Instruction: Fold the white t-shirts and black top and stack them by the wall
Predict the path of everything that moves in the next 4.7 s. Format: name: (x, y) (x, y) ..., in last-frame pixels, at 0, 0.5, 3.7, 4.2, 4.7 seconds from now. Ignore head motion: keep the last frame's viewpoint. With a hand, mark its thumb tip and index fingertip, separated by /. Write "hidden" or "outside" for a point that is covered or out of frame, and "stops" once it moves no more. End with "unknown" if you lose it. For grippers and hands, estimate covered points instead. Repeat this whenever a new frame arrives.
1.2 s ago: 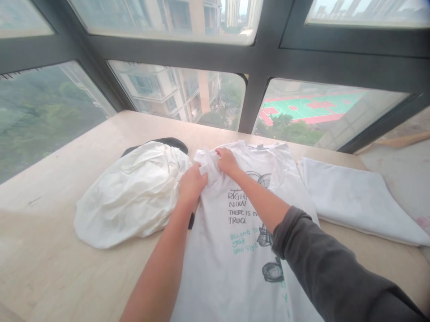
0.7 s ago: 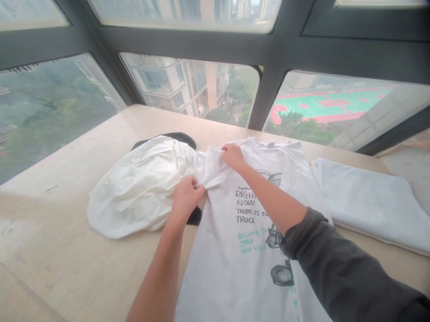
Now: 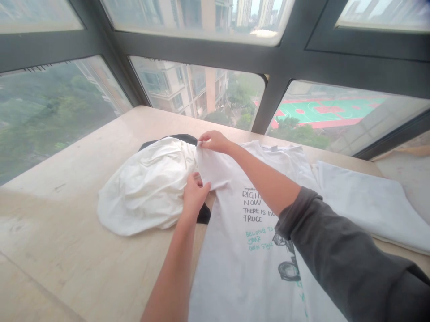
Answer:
white printed t-shirt: (265, 228) (272, 229) (298, 254) (297, 253) (288, 253)
left hand: (208, 183)/(202, 174) (236, 199)/(238, 194) outside/(281, 320) outside/(266, 297) outside/(252, 294)
right hand: (205, 146)/(199, 146) (263, 162)/(251, 161) (261, 180)/(258, 167) (277, 174)/(280, 165) unknown

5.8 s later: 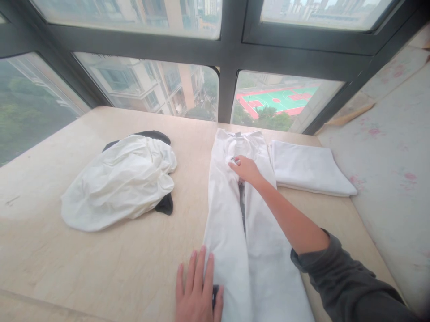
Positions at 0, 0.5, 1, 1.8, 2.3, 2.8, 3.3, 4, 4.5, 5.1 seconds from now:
white printed t-shirt: (245, 219) (245, 212) (244, 211) (241, 205) (242, 204) (247, 209) (248, 200) (248, 218) (243, 203) (250, 226)
right hand: (231, 163)/(235, 161) (230, 136)/(229, 135) (251, 130)/(247, 130) (252, 142)/(248, 137) (247, 152)/(243, 144) (270, 275)/(262, 251) (269, 256)/(261, 235) (257, 209)/(256, 192) (251, 194)/(251, 180) (284, 314)/(274, 283)

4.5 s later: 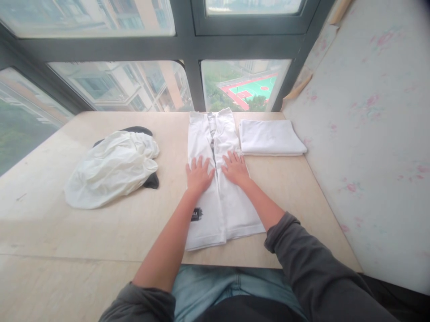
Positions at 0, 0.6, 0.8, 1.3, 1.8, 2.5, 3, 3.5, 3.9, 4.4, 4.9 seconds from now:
white printed t-shirt: (217, 174) (219, 187) (220, 189) (219, 189) (217, 186) (216, 172) stops
left hand: (214, 171)/(209, 159) (218, 247)/(217, 225) (217, 258)/(219, 234) (212, 242)/(214, 229) (206, 145)/(202, 137) (208, 158)/(202, 147) (216, 256)/(223, 245) (218, 248)/(221, 229) (222, 243)/(228, 228) (223, 247)/(231, 225) (231, 221)/(235, 219)
right hand: (222, 166)/(223, 156) (244, 239)/(238, 223) (249, 249)/(241, 231) (245, 224)/(240, 218) (217, 141)/(218, 134) (192, 133)/(189, 128) (198, 140)/(196, 133) (247, 237)/(240, 222) (238, 235)/(232, 227) (243, 221)/(237, 222) (250, 225)/(243, 218)

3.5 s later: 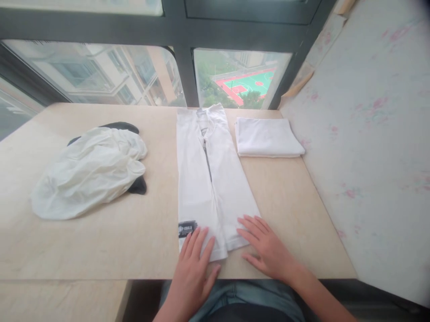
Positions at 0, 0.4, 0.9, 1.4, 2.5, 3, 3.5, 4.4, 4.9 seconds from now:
left hand: (211, 260)/(215, 239) (217, 255)/(223, 238) (218, 259)/(226, 236) (227, 232)/(230, 228) (245, 206)/(247, 206) (249, 221)/(252, 212) (257, 219)/(256, 220) (268, 229)/(268, 227) (268, 233)/(271, 225)
right hand: (243, 247)/(235, 230) (233, 246)/(227, 237) (239, 231)/(233, 231) (247, 235)/(239, 227) (243, 214)/(244, 193) (260, 186)/(257, 186) (268, 185)/(265, 183) (270, 188)/(265, 183) (265, 206)/(250, 197)

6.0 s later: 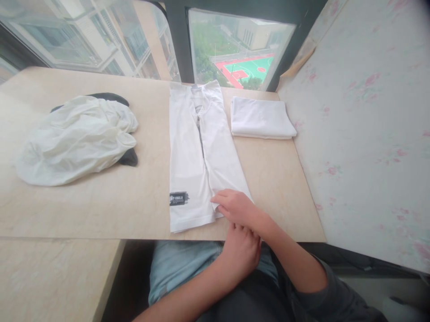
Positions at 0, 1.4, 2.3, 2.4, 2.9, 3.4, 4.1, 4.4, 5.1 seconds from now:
left hand: (260, 242)/(261, 224) (206, 217)/(215, 206) (191, 208)/(195, 200) (169, 203)/(166, 195) (151, 202)/(145, 197) (157, 200)/(152, 194) (207, 219)/(208, 207) (208, 217)/(212, 212) (214, 221)/(220, 212)
right hand: (220, 206)/(212, 205) (224, 205)/(216, 209) (223, 205)/(215, 207) (220, 207)/(214, 207) (219, 212)/(215, 214) (200, 247)/(191, 231) (217, 213)/(210, 208) (224, 210)/(214, 210) (237, 213)/(229, 207)

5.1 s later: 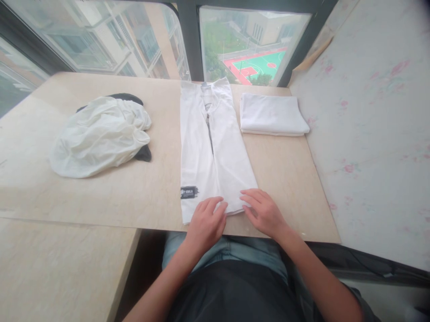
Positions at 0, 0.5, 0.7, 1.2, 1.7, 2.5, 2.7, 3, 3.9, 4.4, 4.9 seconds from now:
white printed t-shirt: (212, 147) (213, 145) (213, 146) (213, 146) (213, 147) (212, 149) (212, 149) (212, 161) (206, 162) (208, 154) (208, 151)
left hand: (223, 215)/(229, 207) (229, 205)/(234, 204) (230, 202)/(233, 201) (229, 198)/(230, 197) (229, 213)/(234, 212) (231, 213)/(227, 192) (220, 226)/(213, 198) (186, 238)/(201, 228) (166, 167)/(163, 162) (177, 149)/(174, 145) (186, 153)/(183, 140)
right hand: (246, 208)/(238, 202) (241, 208)/(239, 194) (239, 204)/(241, 188) (261, 197)/(253, 186) (268, 204)/(258, 198) (230, 199)/(226, 183) (233, 218)/(231, 196) (246, 236)/(236, 223) (255, 154)/(252, 148) (238, 143)/(239, 137) (231, 144)/(229, 134)

